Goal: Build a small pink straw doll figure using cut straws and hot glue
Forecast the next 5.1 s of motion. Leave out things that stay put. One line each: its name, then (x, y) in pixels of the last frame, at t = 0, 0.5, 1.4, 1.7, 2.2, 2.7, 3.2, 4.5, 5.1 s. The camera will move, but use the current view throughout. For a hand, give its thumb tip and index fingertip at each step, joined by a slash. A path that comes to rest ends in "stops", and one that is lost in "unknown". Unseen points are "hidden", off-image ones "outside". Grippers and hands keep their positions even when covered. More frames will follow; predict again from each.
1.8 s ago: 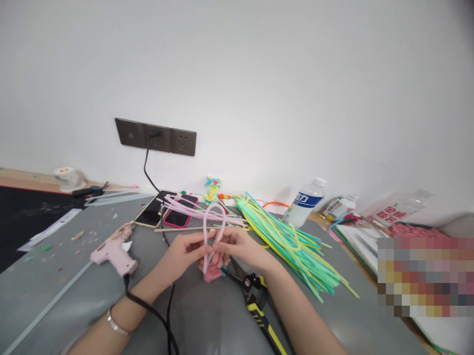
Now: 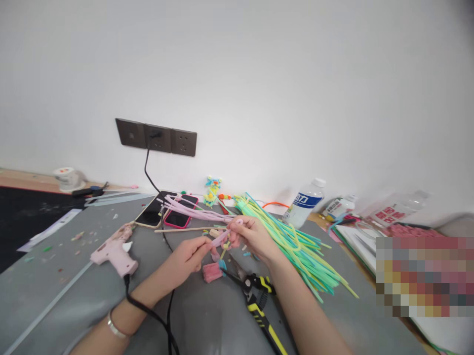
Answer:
pink pipe cleaner: (223, 236) (220, 233) (203, 215) (205, 212) (207, 214) (205, 213) (201, 214) (207, 224) (199, 218)
red and yellow scissors: hidden hidden hidden hidden (251, 228) (265, 213) (287, 203) (213, 228) (249, 237)
left hand: (213, 243)/(215, 257) (207, 241)/(210, 254) (204, 231)/(204, 236) (204, 232)/(203, 236) (205, 232)/(204, 238) (206, 231)/(204, 238) (204, 231)/(202, 240) (209, 240)/(213, 244) (201, 228)/(202, 228)
right hand: (229, 223)/(227, 229) (234, 215)/(232, 221) (194, 271)/(185, 268) (278, 263)/(273, 260) (259, 236)/(255, 238) (276, 189)/(267, 192) (332, 179)/(321, 185) (216, 238)/(217, 238) (265, 222)/(249, 258)

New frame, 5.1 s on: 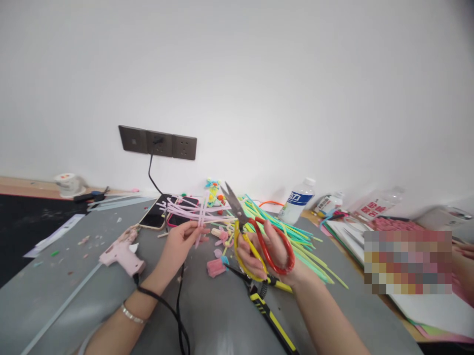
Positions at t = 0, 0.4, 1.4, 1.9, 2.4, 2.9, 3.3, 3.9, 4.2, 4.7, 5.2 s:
pink pipe cleaner: (202, 218) (204, 217) (206, 217) (207, 217) (210, 226) (213, 234) (206, 240) stops
red and yellow scissors: (250, 232) (247, 238) (241, 236) (239, 233) (247, 233) (269, 219) (269, 217) (248, 215) (248, 215) (256, 209) (254, 219)
pink pipe cleaner: hidden hidden hidden hidden hidden hidden hidden hidden (188, 211) (199, 199) (126, 201)
pink pipe cleaner: hidden hidden hidden hidden hidden hidden hidden hidden (191, 212) (202, 195) (118, 190)
left hand: (206, 227)/(205, 228) (207, 229)/(207, 230) (206, 230)/(207, 232) (205, 232)/(209, 234) (204, 232)/(205, 237) (193, 235)/(200, 235) (184, 230)/(196, 219) (188, 229)/(198, 223) (187, 224)/(195, 217) (187, 216)/(194, 208) (184, 217)/(165, 196)
right hand: (264, 217)/(251, 251) (256, 221)/(247, 260) (240, 227)/(244, 256) (244, 221)/(241, 253) (249, 218)/(249, 248) (277, 210)/(261, 234) (275, 207)/(260, 228) (235, 225)/(243, 226) (236, 224)/(244, 226) (243, 213)/(251, 219) unknown

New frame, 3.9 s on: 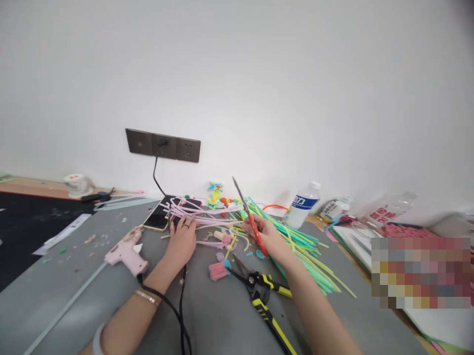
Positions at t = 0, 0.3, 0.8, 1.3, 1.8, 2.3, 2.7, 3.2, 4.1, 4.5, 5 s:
red and yellow scissors: (250, 219) (251, 219) (259, 213) (257, 223) (255, 229) (258, 235) stops
pink pipe cleaner: hidden (191, 213) (202, 202) (131, 202) (194, 241) (206, 250) (203, 238) (205, 241) (222, 238) (218, 223) (231, 237)
pink pipe cleaner: hidden (194, 214) (205, 198) (124, 191) (202, 239) (211, 250) (230, 249) (208, 248) (236, 226) (246, 240) (253, 223)
left hand: (191, 231)/(201, 225) (189, 226)/(198, 219) (190, 218)/(197, 211) (186, 219)/(169, 198) (202, 220)/(199, 215) (218, 239)/(211, 236) (210, 228)/(210, 226) (210, 230)/(213, 227) (218, 240)/(219, 243) (206, 228)/(201, 229) (212, 230)/(216, 238)
right hand: (238, 228)/(246, 230) (239, 227)/(247, 229) (246, 216)/(254, 223) unknown

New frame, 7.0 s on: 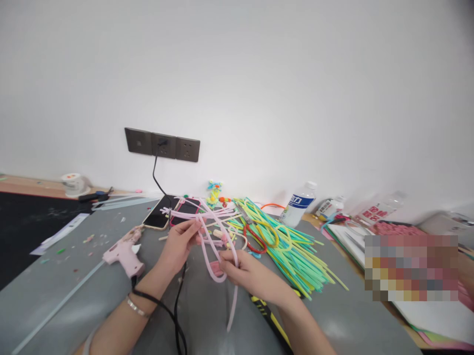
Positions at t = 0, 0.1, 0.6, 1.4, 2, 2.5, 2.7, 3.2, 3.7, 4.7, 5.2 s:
red and yellow scissors: (259, 231) (259, 231) (259, 231) (259, 231) (259, 231) (259, 230) (269, 220) (301, 217) (274, 257) (258, 246) (264, 245)
pink pipe cleaner: (211, 258) (212, 259) (214, 259) (211, 248) (214, 230) (215, 224) (216, 223) (213, 220) (209, 212) (212, 221) (219, 218)
pink pipe cleaner: (236, 255) (235, 255) (237, 256) (243, 225) (245, 211) hidden hidden hidden hidden hidden hidden

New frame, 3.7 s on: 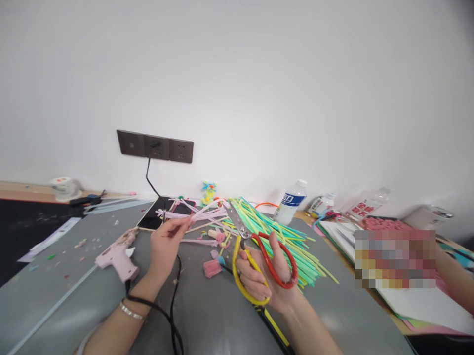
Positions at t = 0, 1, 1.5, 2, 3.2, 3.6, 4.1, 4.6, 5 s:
red and yellow scissors: (255, 250) (246, 243) (252, 241) (270, 229) (253, 228) stops
pink pipe cleaner: (203, 212) (205, 220) (212, 217) (204, 235) (206, 243) (204, 242) (204, 242) hidden hidden
pink pipe cleaner: hidden hidden hidden hidden (217, 215) (216, 213) (212, 224) (212, 261) (209, 268)
left hand: (190, 223)/(190, 220) (194, 230)/(198, 229) (194, 231)/(197, 228) (195, 229)/(194, 231) (196, 245)/(203, 243) (197, 232)/(201, 228) (191, 220)/(193, 223) (211, 235)/(211, 248) (214, 241)/(213, 258)
right hand: (271, 230)/(249, 262) (254, 226)/(247, 246) (261, 223)/(258, 244) (275, 214)/(273, 234) (218, 224)/(218, 223) (228, 194)/(227, 200) (228, 217)/(225, 221) (222, 235)/(223, 251) (215, 238)/(217, 251)

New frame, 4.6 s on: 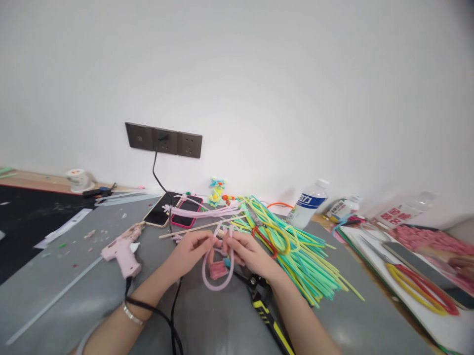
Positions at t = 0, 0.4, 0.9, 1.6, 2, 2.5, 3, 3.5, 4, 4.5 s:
pink pipe cleaner: (217, 264) (213, 271) (225, 274) (224, 277) (224, 273) (228, 269) (227, 271) (231, 269) (231, 268) (226, 247)
left hand: (216, 236)/(216, 249) (220, 243)/(218, 260) (223, 248)/(220, 260) (220, 250)/(213, 251) (220, 244)/(214, 249) (221, 242)/(214, 248) (219, 243)/(216, 255) (220, 246)/(220, 241) (219, 248)/(218, 255) (206, 225)/(202, 231)
right hand: (228, 237)/(229, 253) (221, 240)/(223, 254) (222, 240)/(222, 246) (216, 253)/(221, 261) (214, 249)/(221, 252) (216, 247)/(221, 257) (216, 249)/(221, 259) (218, 247)/(220, 253) (215, 249)/(225, 257) (232, 232)/(230, 250)

